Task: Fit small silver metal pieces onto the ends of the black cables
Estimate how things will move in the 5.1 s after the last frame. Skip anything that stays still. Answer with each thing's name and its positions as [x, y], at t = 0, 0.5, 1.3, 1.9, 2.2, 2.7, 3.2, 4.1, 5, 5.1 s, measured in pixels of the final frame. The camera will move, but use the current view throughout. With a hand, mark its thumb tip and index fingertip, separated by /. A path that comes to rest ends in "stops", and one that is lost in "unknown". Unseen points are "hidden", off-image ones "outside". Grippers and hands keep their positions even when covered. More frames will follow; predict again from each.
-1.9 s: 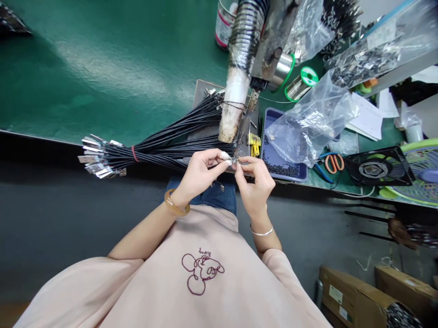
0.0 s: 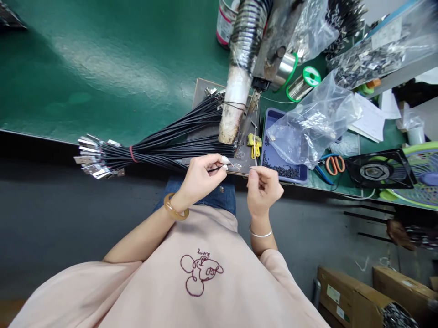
left hand: [227, 169]/[229, 166] [225, 179]/[221, 184] [227, 171]/[223, 172] [228, 173]/[225, 176] [229, 175]/[224, 176] [230, 171]/[231, 174] [232, 165]/[231, 168] [231, 168]/[229, 173] [212, 156]/[217, 160] [210, 158]/[215, 161]
right hand: [248, 170]/[247, 168] [269, 160]/[267, 165] [276, 157]/[276, 160] [240, 165]/[235, 172] [234, 167]/[234, 178] [244, 170]/[240, 166] [240, 168]/[240, 171] [253, 169]/[253, 171] [279, 151]/[278, 151] [276, 156]/[275, 157]

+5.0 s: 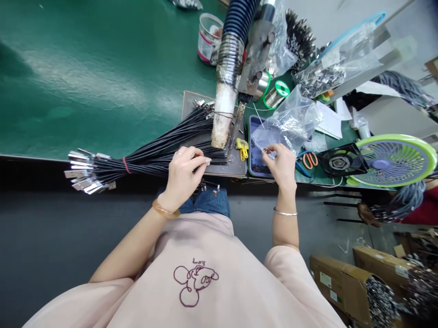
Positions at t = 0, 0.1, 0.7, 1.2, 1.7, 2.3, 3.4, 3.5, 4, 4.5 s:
black cable with metal plug: hidden hidden [172, 170] [182, 173] stops
small silver metal piece: hidden hidden hidden [241, 167] [227, 169] [226, 172] [230, 162] [230, 161] [229, 163] [228, 164]
left hand: [207, 160]/[211, 164] [205, 162]/[210, 165] [217, 168]/[219, 169] [227, 172]/[227, 171] [227, 172]/[222, 184] [233, 177]/[219, 188] [228, 167]/[225, 171] [227, 166]/[224, 170] [227, 162]/[224, 167] [227, 166]/[225, 171]
right hand: [264, 152]/[263, 152] [263, 157]/[262, 157] [259, 155]/[261, 159] [246, 168]/[248, 172] [230, 171]/[228, 172] [229, 175]/[226, 175] [234, 172]/[233, 174] [233, 171]/[232, 175] [233, 169]/[228, 172] [231, 172]/[229, 176]

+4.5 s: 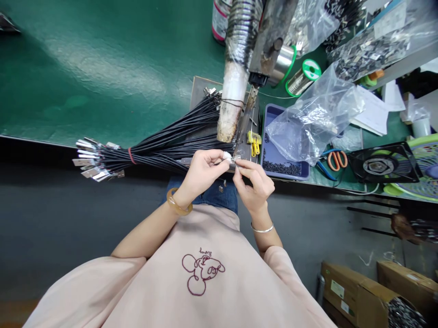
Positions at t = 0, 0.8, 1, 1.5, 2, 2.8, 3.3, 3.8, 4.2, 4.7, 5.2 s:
small silver metal piece: [233, 160] [236, 158] [236, 157] [235, 161] [234, 158] [235, 167] [234, 172] [233, 169] [231, 173] [232, 171] [238, 172]
left hand: [233, 163]/[230, 168] [233, 161]/[234, 161] [232, 161]/[234, 162] [233, 163]/[232, 163] [232, 161]/[231, 163] [226, 175]/[229, 174] [225, 177]/[223, 180] [227, 176]/[224, 178] [225, 176]/[223, 179] [226, 175]/[223, 177] [235, 175]/[230, 178]
right hand: [237, 170]/[234, 175] [237, 163]/[237, 167] [238, 162]/[236, 168] [240, 165]/[239, 170] [238, 161]/[235, 167] [242, 163]/[244, 166] [256, 172]/[255, 171] [242, 168]/[242, 173] [231, 173]/[230, 176] [233, 170]/[235, 177] [270, 154]/[269, 153]

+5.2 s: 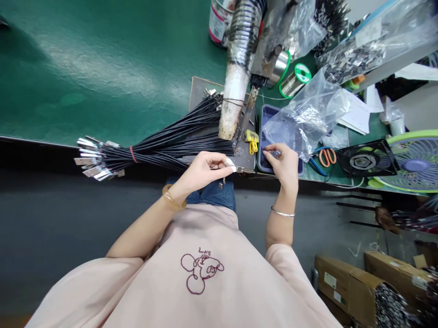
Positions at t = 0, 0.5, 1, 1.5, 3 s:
small silver metal piece: [239, 169] [238, 157] [236, 158] [233, 163] [236, 159]
left hand: [237, 171]/[231, 174] [233, 164]/[231, 163] [233, 167]/[227, 168] [233, 167]/[230, 167] [231, 160]/[231, 164]
right hand: [267, 151]/[266, 151] [269, 150]/[270, 154] [241, 160]/[240, 160] [237, 162]/[236, 164] [241, 161]/[244, 166]

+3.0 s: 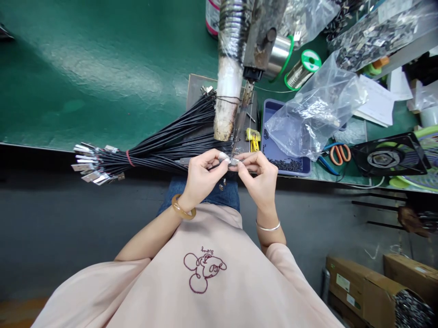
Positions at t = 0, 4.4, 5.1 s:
clear bag full of silver metal pieces: [309, 16] hidden outside
left hand: [229, 162]/[228, 166] [175, 230]/[196, 208] [195, 192]/[197, 198]

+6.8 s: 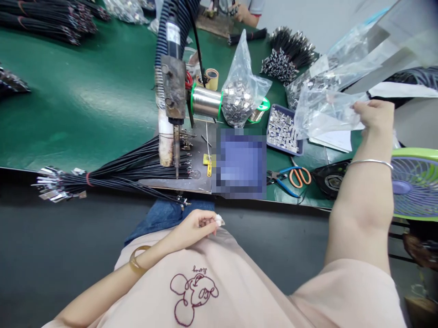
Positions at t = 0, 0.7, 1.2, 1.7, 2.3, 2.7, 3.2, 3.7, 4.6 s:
clear bag full of silver metal pieces: [241, 89] [241, 89] [241, 89] [237, 79] [236, 90] [235, 89] [233, 84] [233, 87] [231, 83]
nearly empty clear plastic bag: [327, 111] [314, 111] stops
orange-handled scissors: [297, 174] [295, 175] [297, 177] [309, 187] [275, 125] [275, 126] [271, 127] [269, 125] [266, 109]
left hand: [223, 223]/[216, 235] [265, 139]/[263, 133] [274, 93]/[265, 90] [250, 96]/[249, 103] [250, 120]/[247, 125] [251, 107]/[250, 127] [253, 113]/[246, 128] [250, 119]/[248, 129] [257, 116]/[251, 127]
right hand: [351, 99]/[350, 105] [296, 176]/[295, 176] [299, 181]/[302, 178] [317, 186]/[322, 193] [268, 107]/[269, 137] [264, 113]/[274, 143] [260, 112]/[271, 142] [260, 108]/[265, 140] [254, 93]/[260, 118]

